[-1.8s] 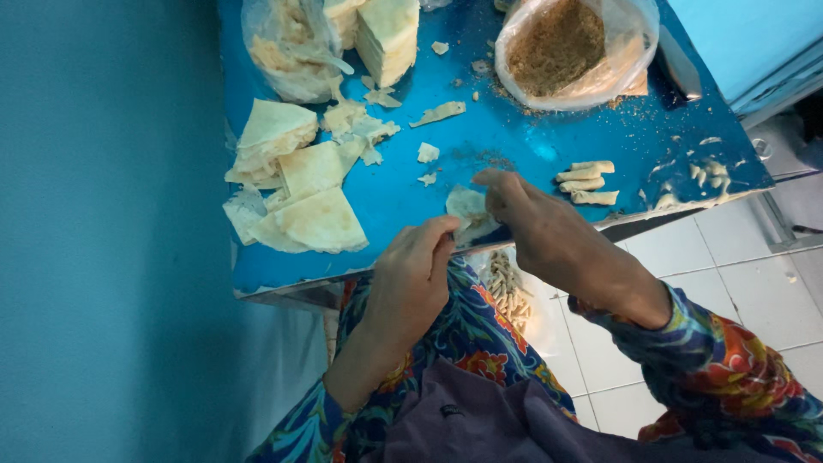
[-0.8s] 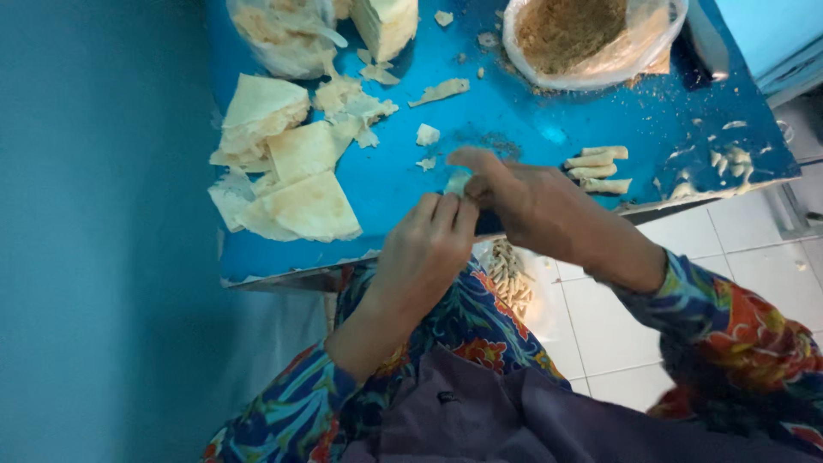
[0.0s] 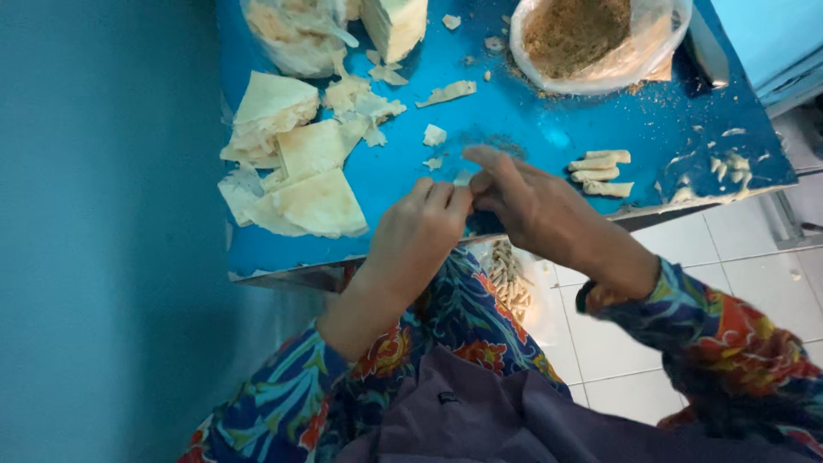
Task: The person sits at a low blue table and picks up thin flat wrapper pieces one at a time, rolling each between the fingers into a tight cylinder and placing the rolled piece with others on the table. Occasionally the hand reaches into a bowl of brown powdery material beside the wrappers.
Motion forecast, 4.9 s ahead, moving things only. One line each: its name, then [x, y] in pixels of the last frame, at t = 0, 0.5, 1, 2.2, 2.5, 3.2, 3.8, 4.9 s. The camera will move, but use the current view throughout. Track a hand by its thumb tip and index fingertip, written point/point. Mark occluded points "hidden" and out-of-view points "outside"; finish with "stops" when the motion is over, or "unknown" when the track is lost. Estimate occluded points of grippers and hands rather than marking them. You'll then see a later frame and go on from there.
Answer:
thin pale pastry wrapper: [463, 184] [466, 193] [457, 179] [558, 147] [586, 138] stops
small stack of pale wrappers: [323, 203] [323, 203] [323, 203] [323, 203] [323, 203] [323, 207] [320, 207] [444, 199]
left hand: [448, 213]/[455, 193] [450, 226]/[453, 211] [462, 187]/[436, 139] [316, 156]/[306, 148] [313, 195]/[288, 173] [309, 199]/[291, 177] [287, 193]/[289, 182] [406, 194]/[427, 181]
right hand: [483, 206]/[470, 155] [493, 208]/[475, 154] [518, 215]/[473, 151] [556, 159]/[554, 99] [394, 213]/[366, 158] [338, 189]/[301, 118] [322, 209]/[275, 138] [461, 186]/[453, 96]

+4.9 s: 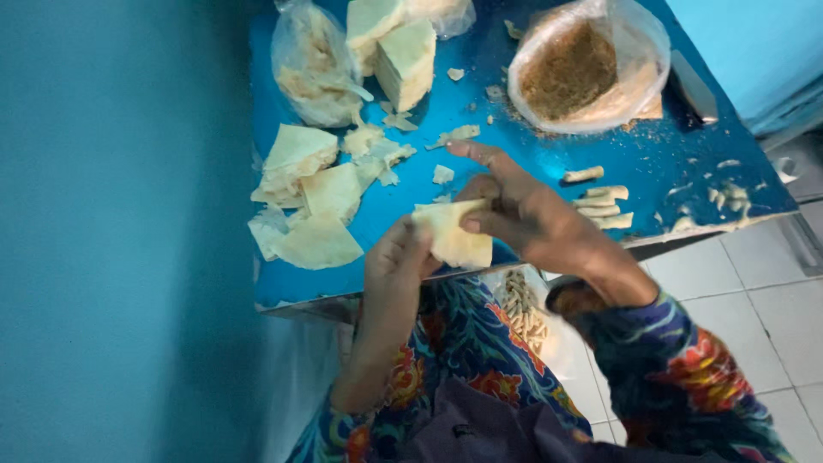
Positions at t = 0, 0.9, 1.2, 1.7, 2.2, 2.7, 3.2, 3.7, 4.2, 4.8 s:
small stack of pale wrappers: [453, 233] [406, 240] [386, 233] [364, 235] stops
thin pale pastry wrapper: hidden [501, 214] [478, 227] [486, 237] stops
left hand: [417, 229]/[437, 216] [398, 232]/[377, 213] [424, 242]/[418, 212] [469, 278]/[465, 255] [468, 279]/[471, 252] [465, 274]/[469, 252] [467, 275]/[471, 252] [467, 275]/[469, 251] [464, 278]/[465, 259] [468, 280]/[465, 262]
right hand: [467, 221]/[458, 141] [526, 186]/[532, 143] [524, 226]/[503, 186] [795, 242]/[746, 205] [769, 235]/[724, 223] [510, 231]/[467, 208] [515, 218]/[476, 199] [544, 253]/[497, 234] [601, 169]/[573, 157] [553, 60]/[545, 40]

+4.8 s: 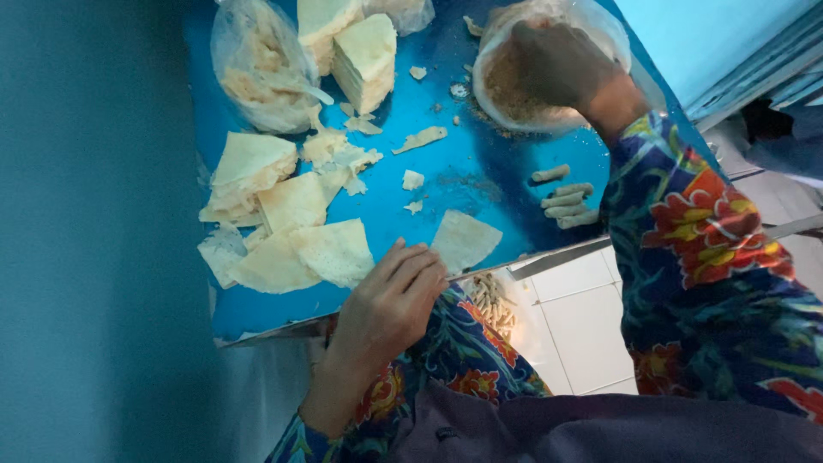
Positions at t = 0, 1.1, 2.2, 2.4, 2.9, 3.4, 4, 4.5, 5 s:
thin pale pastry wrapper: [463, 240] [463, 240] [461, 241] [465, 239] [462, 237] [459, 232] [453, 225] [459, 231] [452, 221]
left hand: [446, 288]/[442, 269] [438, 272]/[417, 258] [441, 267]/[422, 253] [446, 265]/[431, 260] [454, 267]/[459, 245] [455, 266]/[460, 248] [454, 260]/[457, 247] [448, 230]/[444, 233] [434, 249]/[437, 233]
right hand: [514, 58]/[505, 38] [451, 244]/[453, 225] [503, 235]/[487, 196] [501, 237]/[484, 197] [496, 241]/[481, 205] [487, 256]/[462, 204] [481, 238]/[457, 197] [463, 228]/[443, 169] [474, 234]/[458, 188]

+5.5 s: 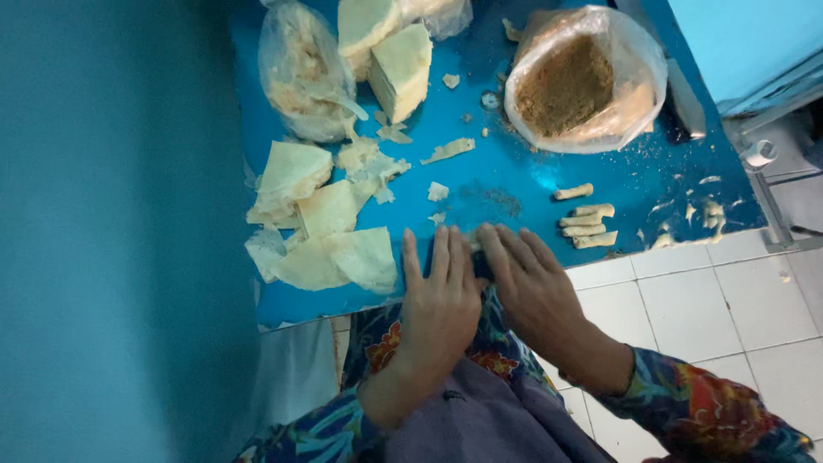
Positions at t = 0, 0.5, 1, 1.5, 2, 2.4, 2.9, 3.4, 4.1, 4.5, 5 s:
small stack of pale wrappers: [364, 257] [379, 258] [394, 247] [445, 245] [393, 258] [357, 241] [357, 251] stops
thin pale pastry wrapper: [472, 242] [462, 236] [557, 207] [574, 201] stops
thin translucent pastry wrapper: hidden hidden hidden hidden [501, 252] [474, 247] [480, 254] stops
left hand: [481, 274]/[463, 237] [366, 245]/[361, 229] [381, 239]/[376, 235] [452, 260]/[448, 233] [380, 257]/[368, 235] [419, 266]/[420, 246] [468, 298]/[465, 271] [468, 298]/[469, 266] [461, 296]/[473, 271] stops
right hand: [494, 274]/[482, 232] [493, 239]/[480, 189] [550, 236]/[562, 182] [468, 271]/[472, 215] [514, 238]/[495, 209] [507, 254]/[487, 221] [745, 286]/[712, 246] [727, 270]/[692, 229] [509, 245]/[469, 218] [542, 244]/[494, 224] [378, 193]/[351, 171]

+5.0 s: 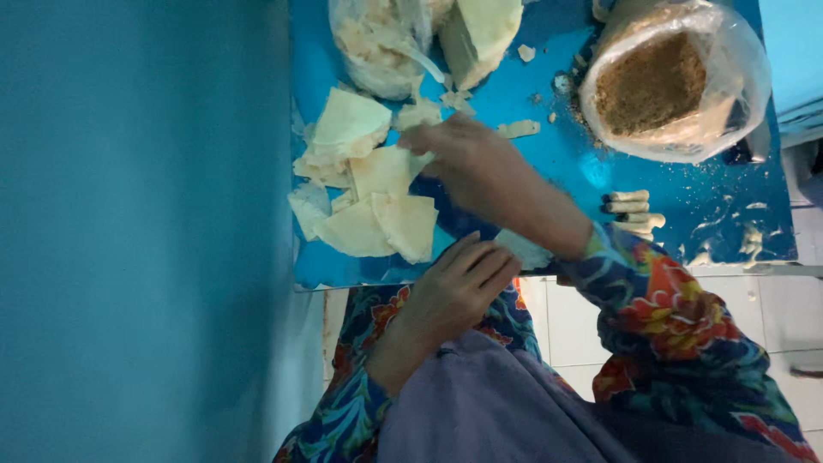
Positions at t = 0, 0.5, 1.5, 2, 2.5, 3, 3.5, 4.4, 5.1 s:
thin translucent pastry wrapper: [522, 250] [522, 250] [522, 250] [522, 250] [522, 250] [522, 250] [522, 250] [522, 250] [509, 236]
small torn wrapper scrap: [419, 157] [458, 172] [535, 203] [566, 218] [523, 252] stops
left hand: [495, 279]/[513, 261] [503, 276]/[517, 256] [499, 221]/[503, 209] [453, 143]/[438, 125] [510, 242]/[504, 231] [502, 253]/[511, 239] [483, 251]/[480, 247] [499, 251]/[490, 243] [504, 253]/[492, 243]
right hand: [433, 164]/[413, 136] [412, 168]/[394, 125] [519, 223]/[548, 136] [580, 204]/[627, 135] [539, 243]/[558, 174] [568, 231]/[590, 191] [650, 99]/[658, 71] [593, 102]/[627, 60] [509, 253]/[519, 232]

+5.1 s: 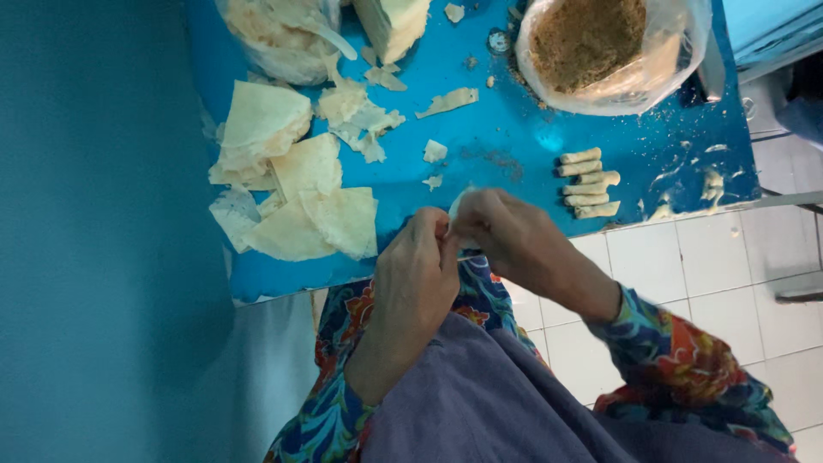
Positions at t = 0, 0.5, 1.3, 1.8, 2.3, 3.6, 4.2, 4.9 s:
left hand: [458, 234]/[443, 226] [459, 232]/[445, 228] [461, 246]/[460, 228] [459, 253]/[468, 228] [456, 231]/[464, 218] [473, 262]/[476, 234] [469, 229]/[465, 224] [466, 239]/[471, 219]
right hand: [460, 234]/[466, 212] [499, 230]/[486, 205] [514, 229]/[505, 182] [498, 229]/[486, 189] [498, 234]/[478, 175] [488, 230]/[469, 191] [494, 239]/[481, 193] [478, 222]/[457, 164]

